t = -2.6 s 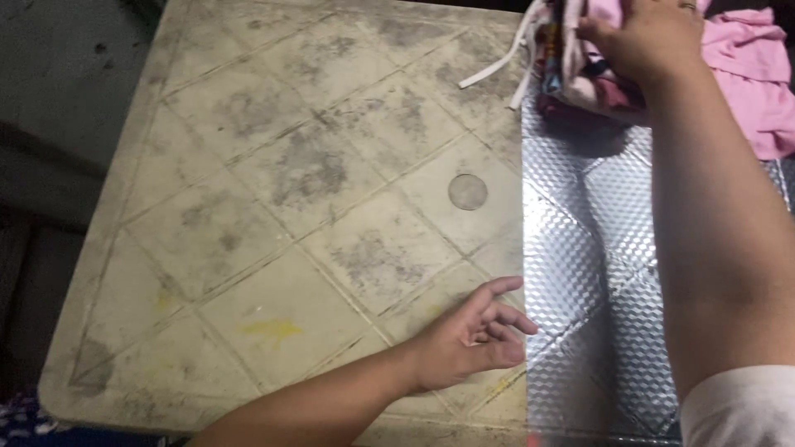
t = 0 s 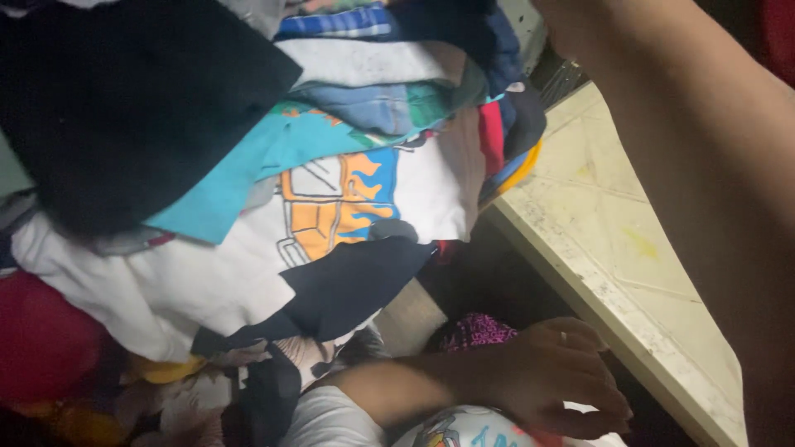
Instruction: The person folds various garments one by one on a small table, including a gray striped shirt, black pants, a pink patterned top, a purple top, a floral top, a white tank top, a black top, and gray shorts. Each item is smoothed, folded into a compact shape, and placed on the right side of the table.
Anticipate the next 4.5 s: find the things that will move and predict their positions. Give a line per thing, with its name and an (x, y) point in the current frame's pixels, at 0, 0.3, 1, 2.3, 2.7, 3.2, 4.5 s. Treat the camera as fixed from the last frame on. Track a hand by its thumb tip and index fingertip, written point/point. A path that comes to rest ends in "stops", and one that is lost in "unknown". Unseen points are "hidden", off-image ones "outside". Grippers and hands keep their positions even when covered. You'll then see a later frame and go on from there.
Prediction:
gray striped shirt: hidden (520, 67) (679, 383) (732, 376) (714, 333) (750, 341) (753, 371)
left hand: (613, 433)/(618, 421) (613, 440)/(624, 393) (685, 380)/(724, 367) (702, 257)/(729, 255) unknown

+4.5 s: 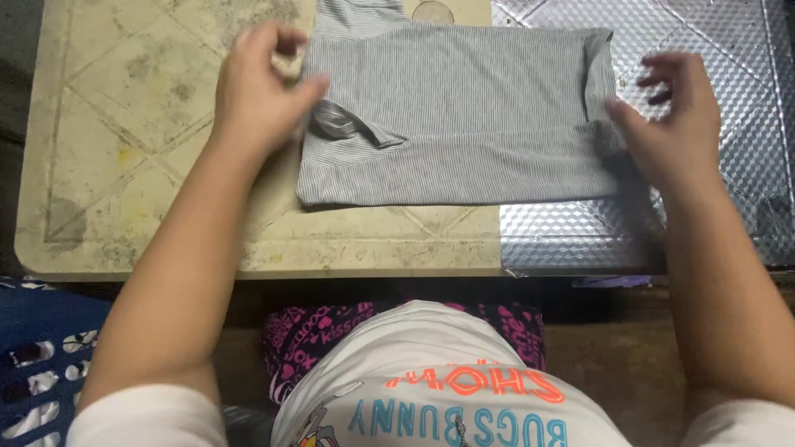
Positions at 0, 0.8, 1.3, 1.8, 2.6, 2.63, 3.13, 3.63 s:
gray striped shirt: (457, 118) (467, 145) (475, 142) (462, 137) (381, 158) (384, 160) (413, 144) (456, 160)
left hand: (321, 85)/(301, 47) (290, 161)/(300, 161) (466, 192)/(452, 107) (473, 255)/(456, 162) (458, 297)/(445, 223) (458, 303)/(448, 236) (414, 183)/(401, 153) (414, 125)/(464, 118)
right hand: (608, 102)/(649, 64) (661, 152)/(647, 147) (487, 155)/(497, 95) (599, 135)/(632, 89) (465, 136)/(467, 91) (471, 137)/(476, 96) (460, 128)/(467, 80) (478, 285)/(477, 251)

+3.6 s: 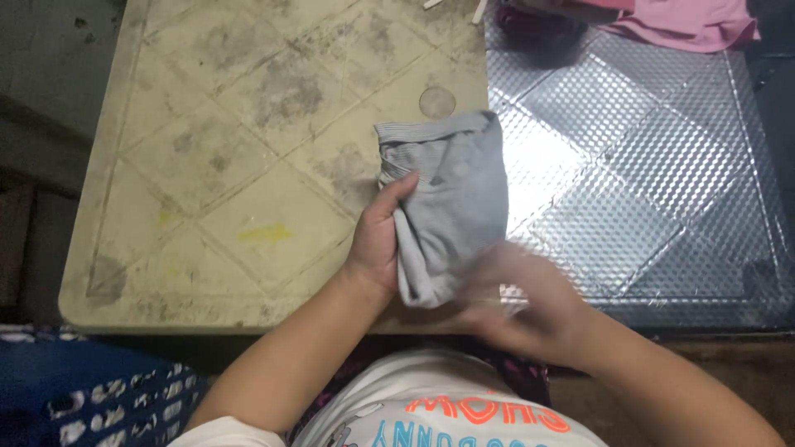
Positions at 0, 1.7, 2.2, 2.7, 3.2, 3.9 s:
gray striped shirt: (447, 199) outside outside outside hidden hidden
left hand: (412, 172)/(454, 167) (421, 170)/(449, 164) (432, 179)/(456, 163) (413, 169)/(447, 144) outside/(176, 396) outside
right hand: (471, 305)/(468, 273) outside unknown

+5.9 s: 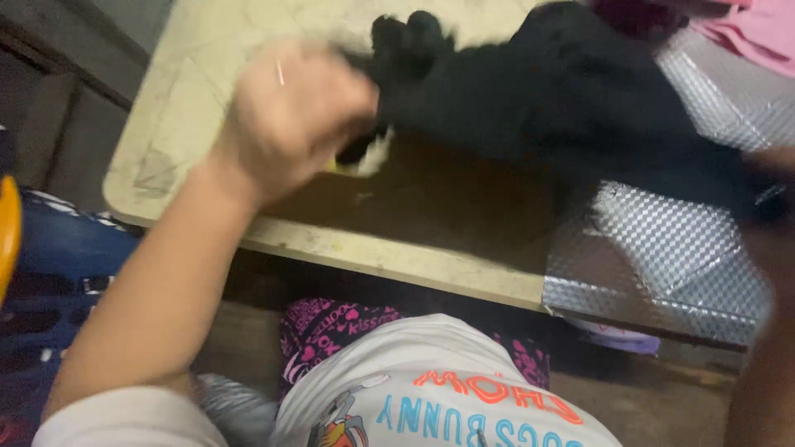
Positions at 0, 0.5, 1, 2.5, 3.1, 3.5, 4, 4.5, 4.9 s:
black smocked top: (547, 106) (494, 148) (504, 136) (491, 171) (486, 167) (471, 164) (484, 163) (438, 155) (432, 144)
left hand: (354, 113)/(358, 103) (317, 211)/(330, 183) (255, 142)/(260, 130) (289, 129)/(297, 118) (479, 225)/(486, 135) (461, 207)/(449, 116) (505, 286)/(512, 191) (500, 288)/(510, 197) (480, 257)/(474, 171)
right hand: (707, 219)/(718, 201) (634, 288)/(639, 266) (729, 206)/(729, 212) (691, 230)/(681, 209) (516, 198)/(521, 136) (616, 178)/(681, 124) (671, 154)/(709, 112) (588, 136)/(604, 112) (547, 190)/(569, 136)

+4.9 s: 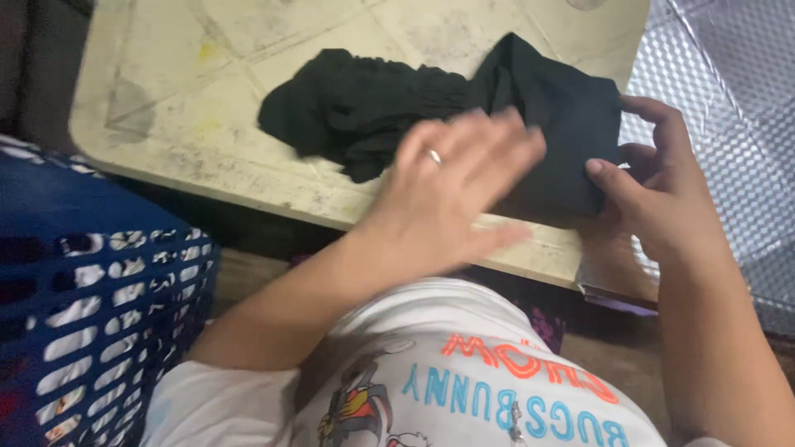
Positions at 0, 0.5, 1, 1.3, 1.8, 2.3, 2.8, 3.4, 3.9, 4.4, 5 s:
black smocked top: (466, 109) (409, 128) (407, 132) (403, 131) (486, 132) (535, 136) (626, 125) outside outside (568, 53) (554, 108)
left hand: (516, 246)/(522, 148) (510, 272)/(481, 172) (466, 302)/(449, 226) (402, 227)/(393, 169) (427, 125)/(483, 122) (482, 107)/(541, 116) (591, 56)/(626, 85) (627, 94)/(613, 82) (562, 52)/(559, 26) (509, 117)/(536, 10) (504, 174)/(521, 141)
right hand: (594, 171)/(627, 108) (501, 121)/(507, 32) (483, 142)/(508, 76) (442, 149)/(466, 56) (531, 286)/(544, 238) (640, 153)/(678, 82) (669, 160)/(693, 93) unknown

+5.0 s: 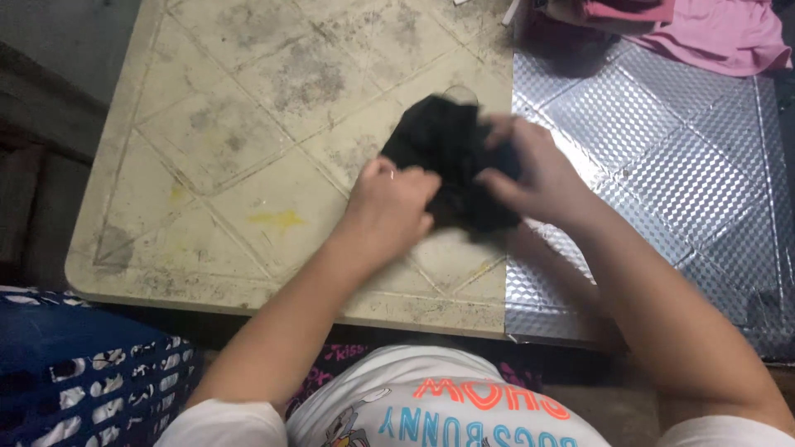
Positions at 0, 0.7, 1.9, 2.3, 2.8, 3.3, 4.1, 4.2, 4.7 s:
black smocked top: (450, 161) (416, 188) (482, 210) (364, 204) (400, 189) (441, 159) outside outside outside
left hand: (427, 219)/(432, 190) (438, 264)/(430, 245) (288, 202)/(315, 171) (263, 217)/(315, 175) (349, 196)/(343, 176) (403, 154)/(422, 128) (435, 93)/(459, 74) (441, 91)/(455, 78) (439, 94)/(456, 83)
right hand: (484, 185)/(489, 141) (467, 195)/(455, 157) (708, 182)/(671, 160) (360, 179)/(336, 136) (421, 141)/(410, 105) (502, 165)/(468, 114) outside outside (457, 5)/outside

